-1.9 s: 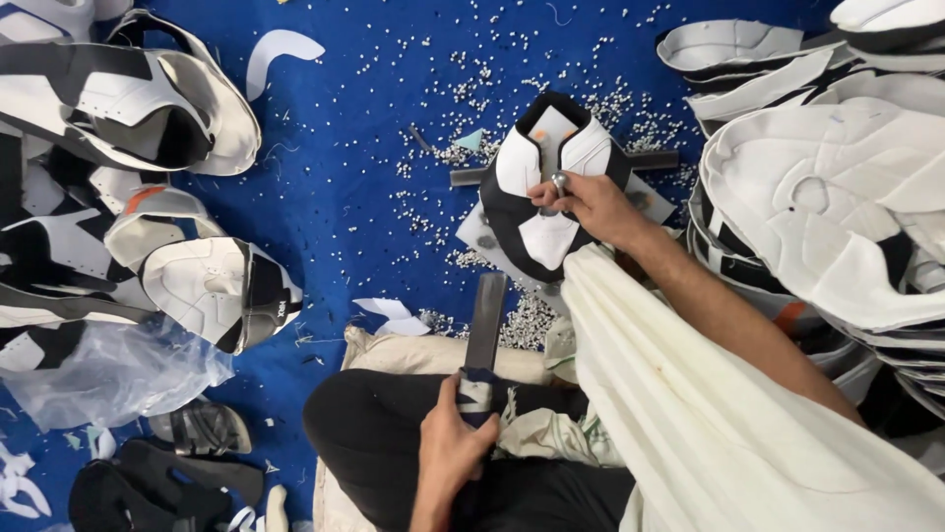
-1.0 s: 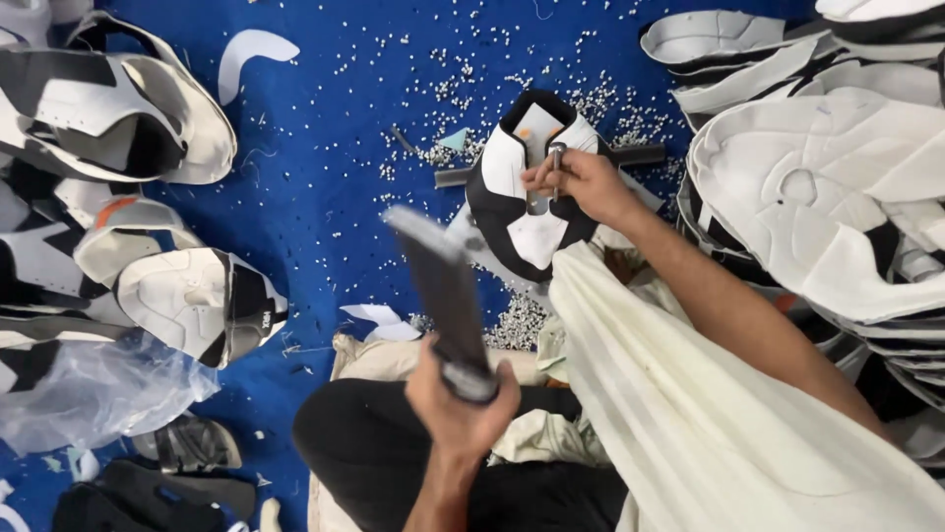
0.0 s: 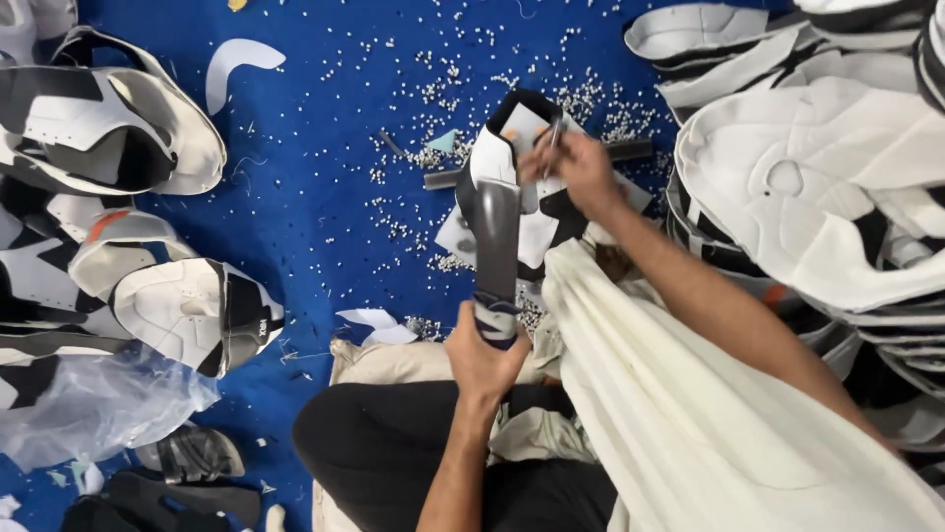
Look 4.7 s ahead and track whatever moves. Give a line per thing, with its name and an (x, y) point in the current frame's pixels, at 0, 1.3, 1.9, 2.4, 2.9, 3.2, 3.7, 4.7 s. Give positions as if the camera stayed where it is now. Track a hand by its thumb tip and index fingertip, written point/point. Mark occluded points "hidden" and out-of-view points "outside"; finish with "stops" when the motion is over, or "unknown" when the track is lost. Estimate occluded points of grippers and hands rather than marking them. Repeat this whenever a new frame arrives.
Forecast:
flat metal striking bar with taped handle: (496, 266) (460, 383) (482, 341) (477, 359) (419, 470) (473, 295) (476, 293) (472, 314)
small steel hole punch: (554, 145) (552, 147) (568, 146) (500, 188) (507, 213) (519, 193) (507, 208) (504, 178)
left hand: (523, 327)/(493, 313) (523, 309)/(494, 293) (493, 394)/(454, 373) (490, 410)/(454, 393) (499, 395)/(450, 371) (500, 347)/(472, 335) (496, 336)/(473, 332) (499, 321)/(472, 316)
right hand: (548, 157)/(536, 156) (543, 146)/(535, 143) (561, 143)/(548, 144) (496, 196)/(492, 200) (503, 217)/(482, 205) (510, 196)/(499, 199) (505, 200)/(493, 199) (502, 175)/(489, 173)

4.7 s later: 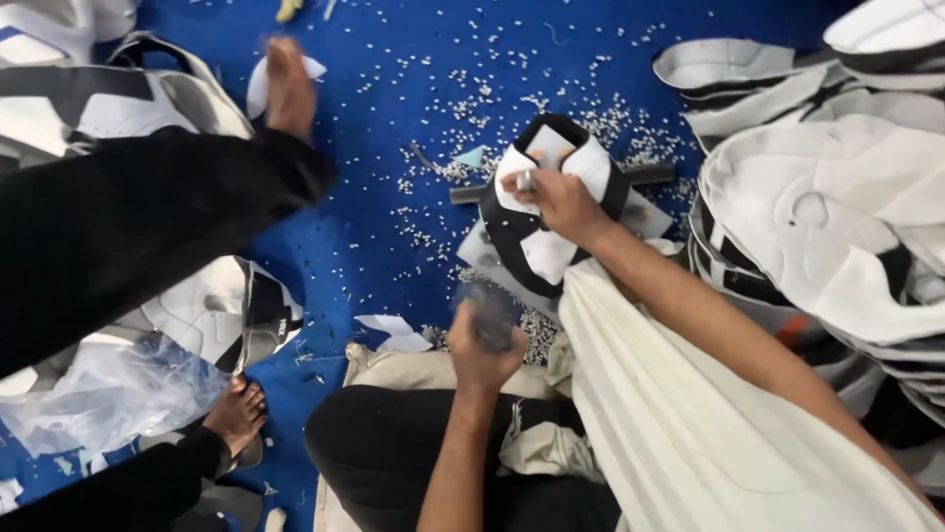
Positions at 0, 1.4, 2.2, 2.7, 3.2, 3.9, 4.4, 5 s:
flat metal striking bar with taped handle: (487, 313) (469, 334) (487, 344) stops
small steel hole punch: (526, 182) (612, 108) (643, 171) (652, 174) (673, 200) (778, 212) outside (610, 234)
black and white shoe upper: (549, 204) (548, 197) (32, 129) outside stops
black and white shoe upper: hidden hidden hidden hidden hidden hidden (806, 94) (516, 288)
white plastic cutting board: (564, 236) (564, 236) (564, 236) (570, 235) (583, 237) (521, 419) stops
left hand: (512, 324)/(485, 317) (482, 393)/(444, 380) (439, 208)/(402, 199) (515, 225)/(488, 197) (523, 291)/(497, 252) (497, 327)/(489, 311) (530, 345)/(500, 299) (477, 314)/(470, 285)
right hand: (524, 179)/(510, 176) (599, 116)/(585, 114) (632, 165)/(643, 151) (623, 184)/(651, 162) (654, 203)/(644, 208) outside (775, 248)/(769, 211) (578, 257)/(586, 218)

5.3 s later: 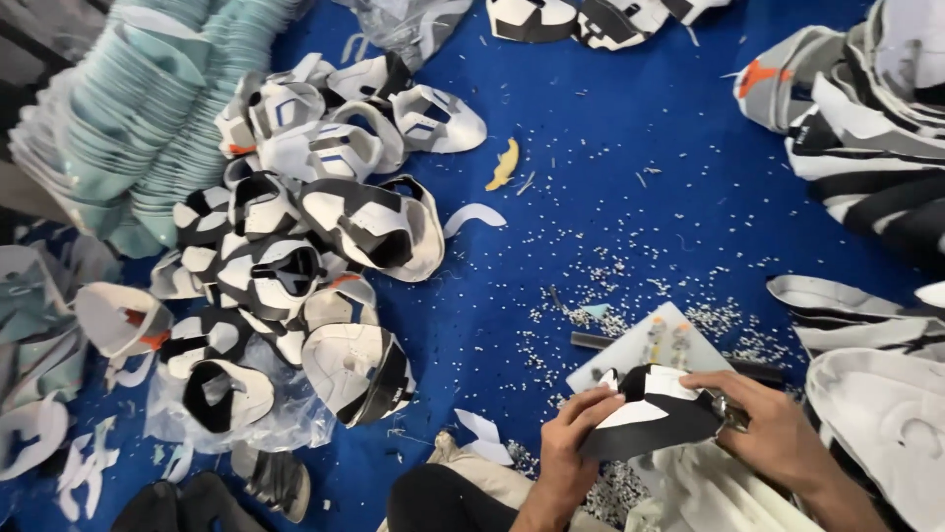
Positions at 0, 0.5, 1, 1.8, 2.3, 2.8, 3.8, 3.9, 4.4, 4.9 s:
small steel hole punch: (727, 417) hidden hidden hidden hidden hidden hidden hidden hidden (714, 397)
black and white shoe upper: (653, 414) (668, 428) (676, 413) (662, 421) (672, 428) (665, 401) (674, 412) (676, 386) (667, 378) (682, 369)
left hand: (607, 427)/(616, 398) (623, 422)/(631, 399) (635, 440)/(648, 414) (625, 448)/(637, 421) (634, 452)/(640, 425) (617, 433)/(630, 402) (615, 459)/(652, 450) (627, 458)/(658, 435) (640, 484)/(650, 450) outside/(535, 476)
right hand: (696, 426)/(687, 375) (708, 437)/(681, 393) (692, 437)/(700, 401) (686, 444)/(696, 412) (709, 469)/(707, 421) (686, 440)/(693, 382) (712, 430)/(694, 391) (708, 431)/(696, 391) (712, 408)/(697, 398) (700, 396)/(696, 389)

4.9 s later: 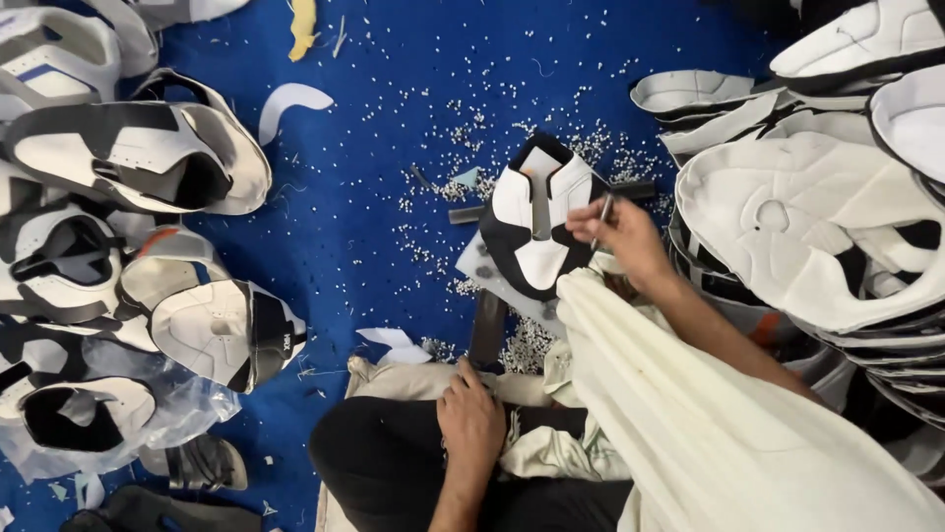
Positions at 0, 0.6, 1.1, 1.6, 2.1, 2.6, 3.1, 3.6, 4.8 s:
flat metal striking bar with taped handle: (484, 343) (491, 343) (488, 356) (476, 423) (497, 320) (525, 296) (528, 285) (522, 275) (498, 292)
small steel hole punch: (602, 219) (562, 212) (559, 212) (555, 250) (564, 210) (565, 212) (570, 203) (579, 184) (595, 149)
left hand: (498, 399)/(459, 358) (500, 399)/(462, 355) (500, 411)/(469, 370) (536, 364)/(505, 342) (526, 368)/(485, 359) (537, 360)/(512, 345) (540, 346)/(516, 332) (536, 342)/(509, 326) (519, 352)/(494, 343)
right hand: (590, 223)/(585, 217) (555, 218)/(554, 221) (558, 227)/(553, 229) (550, 252)/(535, 233) (558, 213)/(551, 219) (561, 217)/(551, 218) (559, 199)/(548, 201) (569, 184)/(561, 189) (581, 154)/(575, 159)

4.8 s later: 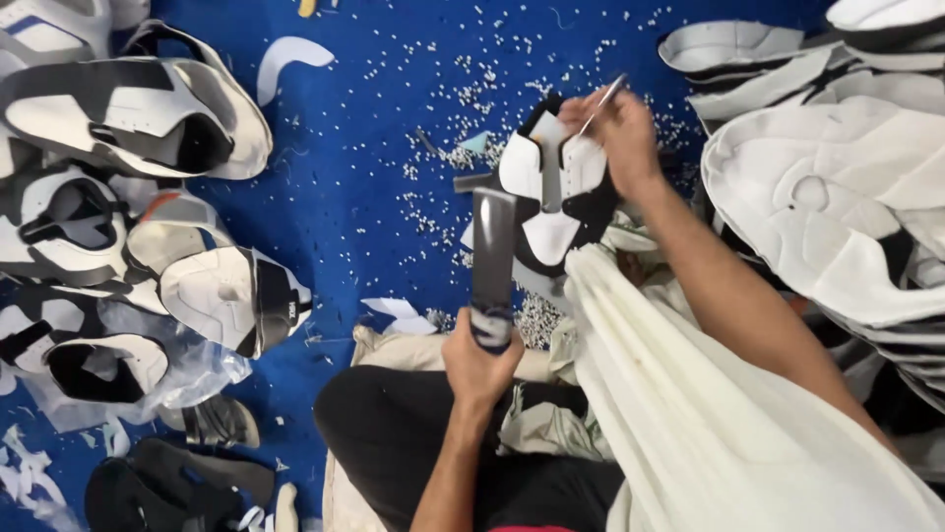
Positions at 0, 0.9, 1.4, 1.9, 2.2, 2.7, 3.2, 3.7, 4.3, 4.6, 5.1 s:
flat metal striking bar with taped handle: (492, 269) (436, 311) (423, 301) (453, 298) (497, 250) (506, 241) (508, 257) (493, 313) (491, 337) stops
small steel hole punch: (600, 106) (535, 164) (531, 151) (536, 151) (525, 174) (529, 170) (533, 166) (604, 108) (726, 38) (667, 110) (564, 235)
black and white shoe upper: (551, 186) (555, 188) (555, 188) (555, 188) (555, 188) (555, 188) (555, 188) (558, 167) (64, 157) outside outside
black and white shoe upper: (729, 46) (729, 46) (729, 46) (729, 46) (729, 46) (729, 46) (729, 46) (729, 46) (728, 36) outside (499, 274)
left hand: (517, 330)/(491, 320) (508, 348)/(477, 344) (506, 336)/(470, 324) (515, 327)/(479, 313) (515, 312)/(492, 297) (511, 307)/(487, 298) (512, 300)/(489, 290) (488, 318)/(448, 302) (367, 248)/(364, 246) (454, 299)/(461, 298) (491, 275)/(450, 239)
right hand: (584, 113)/(577, 119) (526, 176)/(517, 178) (526, 162)/(521, 164) (529, 162)/(523, 165) (531, 179)/(520, 174) (528, 166)/(515, 161) (532, 160)/(524, 150) (599, 121)/(582, 118) (706, 63)/(729, 37) outside/(728, 4) (542, 255)/(532, 247)

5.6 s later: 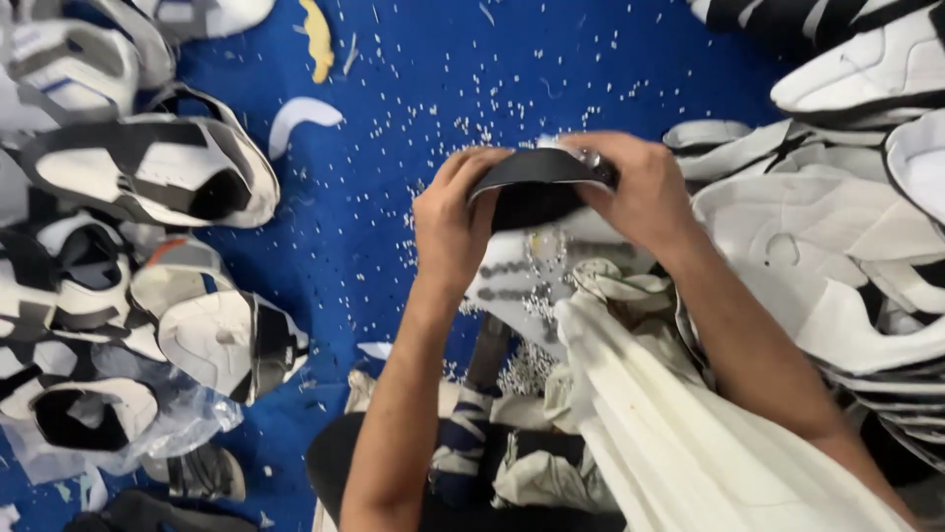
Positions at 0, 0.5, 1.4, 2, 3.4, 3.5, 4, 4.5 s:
flat metal striking bar with taped handle: (480, 377) (480, 377) (480, 377) (478, 363) (439, 446) (519, 330) (493, 384) (510, 341)
small steel hole punch: (594, 160) (581, 197) (566, 241) (552, 223) (547, 228) (550, 257) (549, 230) (553, 224)
black and white shoe upper: (539, 185) (537, 234) (538, 241) (544, 237) stops
left hand: (491, 189)/(504, 157) (519, 302)/(537, 278) (543, 341)/(537, 304) (482, 433)/(450, 382) (531, 380)/(498, 366) (534, 370)/(507, 349) (526, 364)/(501, 357) (527, 344)/(506, 338)
right hand: (569, 188)/(561, 147) (577, 296)/(567, 263) (565, 242)/(560, 236) (546, 237)/(544, 238) (547, 236)/(536, 233) (545, 253)/(531, 240) (553, 231)/(541, 228) (556, 224)/(544, 221)

